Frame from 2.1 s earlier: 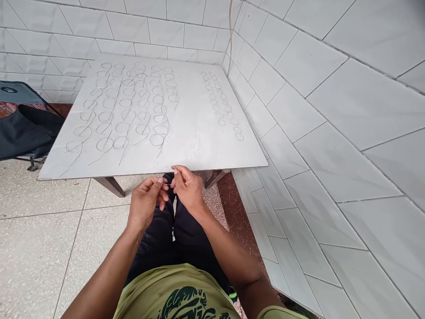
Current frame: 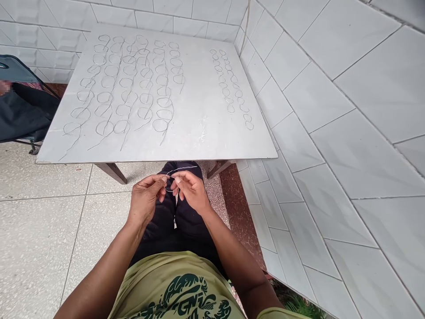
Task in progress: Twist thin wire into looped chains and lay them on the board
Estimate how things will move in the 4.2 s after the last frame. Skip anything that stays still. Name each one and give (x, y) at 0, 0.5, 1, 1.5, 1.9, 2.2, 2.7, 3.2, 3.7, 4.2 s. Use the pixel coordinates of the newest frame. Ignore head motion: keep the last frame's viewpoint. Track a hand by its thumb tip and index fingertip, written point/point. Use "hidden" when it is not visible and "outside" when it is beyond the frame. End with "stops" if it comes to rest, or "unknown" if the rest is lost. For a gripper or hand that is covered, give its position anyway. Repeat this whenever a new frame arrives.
thin looped wire: (172, 180) (172, 196) (160, 210) (154, 224) (156, 223) (162, 206) (164, 221) (167, 201) (167, 191) (167, 193)
left hand: (169, 178)/(169, 179) (173, 190)/(172, 190) (164, 208)/(166, 206) (159, 224)/(161, 221) (160, 220)/(162, 216) (163, 201)/(165, 201) (168, 216)/(171, 215) (163, 194)/(169, 190) (167, 197)/(165, 182) (170, 196)/(162, 183)
right hand: (176, 180)/(171, 177) (184, 180)/(177, 187) (182, 190)/(179, 200) (178, 197)/(179, 211) (183, 183)/(176, 206) (191, 184)/(173, 192) (177, 196)/(177, 211) (183, 188)/(177, 195) (184, 188)/(177, 191) (184, 192)/(177, 195)

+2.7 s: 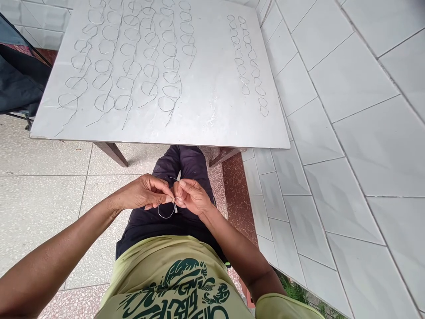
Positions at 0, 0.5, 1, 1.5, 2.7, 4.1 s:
thin looped wire: (167, 206) (170, 185) (171, 175) (171, 178) (171, 188) (170, 175)
left hand: (172, 201)/(174, 200) (167, 178)/(172, 175) (171, 182)/(168, 166) (173, 181)/(165, 167) (163, 178)/(170, 192) (156, 174)/(171, 177)
right hand: (181, 182)/(180, 197) (188, 174)/(181, 181) (189, 174)/(181, 176) (189, 178)/(181, 181) (179, 181)/(172, 177) (174, 176)/(172, 181)

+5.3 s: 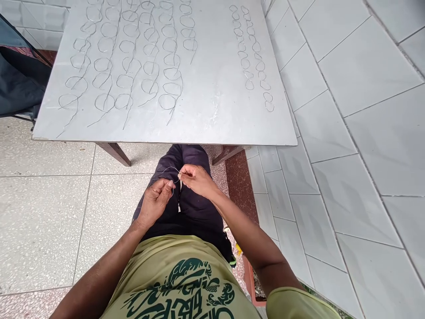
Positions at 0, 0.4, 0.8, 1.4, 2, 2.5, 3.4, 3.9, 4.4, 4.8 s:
thin looped wire: (174, 177) (173, 189) (172, 191) (166, 177) stops
left hand: (173, 185)/(175, 190) (170, 181)/(172, 169) (171, 182)/(172, 181) (162, 173)/(164, 176) (164, 175)/(164, 178) (160, 184)/(172, 172) (168, 185)/(171, 187) (172, 185)/(175, 182) (164, 174)/(165, 167) (165, 169)/(167, 173)
right hand: (179, 176)/(181, 180) (180, 179)/(182, 184) (177, 179)/(180, 184) (171, 186)/(171, 187) (169, 191)/(168, 192) (172, 191)/(173, 196) (170, 190)/(175, 194) (173, 189)/(177, 192) (174, 189)/(174, 192) (178, 184)/(175, 192)

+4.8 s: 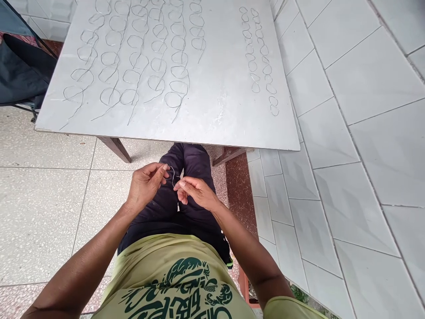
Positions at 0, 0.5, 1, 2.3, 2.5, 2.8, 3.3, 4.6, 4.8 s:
thin looped wire: (171, 176) (171, 178) (176, 172) (216, 109) (231, 86) (230, 82) (259, 104) stops
thin looped wire: (173, 100) (173, 100) (173, 100) (173, 100) (173, 100) (173, 100) (173, 100) (166, 105) (170, 113)
thin looped wire: (178, 87) (178, 87) (178, 87) (178, 87) (178, 87) (178, 87) (178, 87) (178, 87) (173, 95)
left hand: (167, 167)/(169, 171) (165, 168)/(167, 171) (168, 163)/(170, 168) (164, 175)/(164, 177) (165, 177)/(165, 177) (163, 175)/(164, 175) (163, 173)/(164, 174) (163, 176)/(165, 178) (162, 177)/(165, 178)
right hand: (180, 183)/(176, 190) (178, 186)/(183, 200) (184, 179)/(186, 190) (222, 128)/(216, 142) (238, 86)/(234, 99) (236, 89)/(235, 96) (261, 103)/(260, 107) (170, 130)/(164, 115) (172, 139)/(168, 122)

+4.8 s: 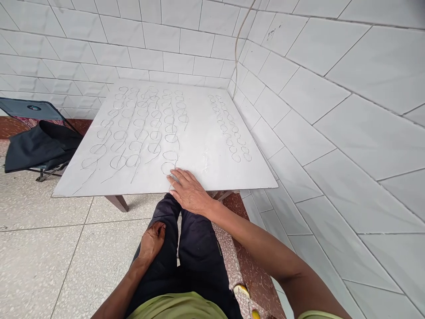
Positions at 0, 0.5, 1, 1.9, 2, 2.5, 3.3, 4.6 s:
thin looped wire: (169, 169) (171, 175) (176, 167) (182, 208) (183, 212) (186, 228) (181, 219) (176, 223)
left hand: (163, 226)/(165, 228) (163, 228)/(166, 228) (163, 228)/(166, 230) (185, 209)/(183, 213) (186, 211)/(184, 217) (191, 223)/(189, 226) (182, 222)/(182, 226) (177, 235)/(175, 241)
right hand: (171, 192)/(167, 178) (177, 196)/(170, 189) (194, 159)/(187, 160) (180, 196)/(183, 207) (181, 197)/(181, 205) (179, 200)/(180, 207) (181, 216)/(179, 210) (178, 205)/(178, 205)

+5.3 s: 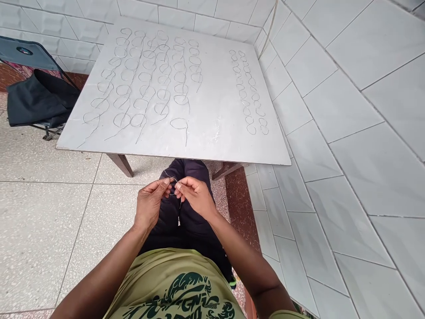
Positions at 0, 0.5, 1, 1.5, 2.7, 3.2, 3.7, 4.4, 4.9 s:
thin looped wire: (173, 182) (176, 189) (174, 190) (175, 191) (177, 200) (175, 195) (172, 196) (168, 200) (166, 200)
left hand: (170, 182)/(172, 180) (174, 189)/(177, 187) (170, 185)/(172, 180) (168, 184)/(171, 183) (159, 181)/(161, 194) (160, 180)/(164, 189) (162, 185)/(167, 182) (165, 185)/(171, 182) (171, 186)/(174, 182)
right hand: (176, 185)/(176, 189) (179, 182)/(179, 187) (178, 184)/(177, 189) (179, 184)/(178, 190) (177, 193)/(177, 198) (177, 188)/(176, 193) (173, 189)/(174, 194) (181, 180)/(180, 175) (178, 181)/(178, 185)

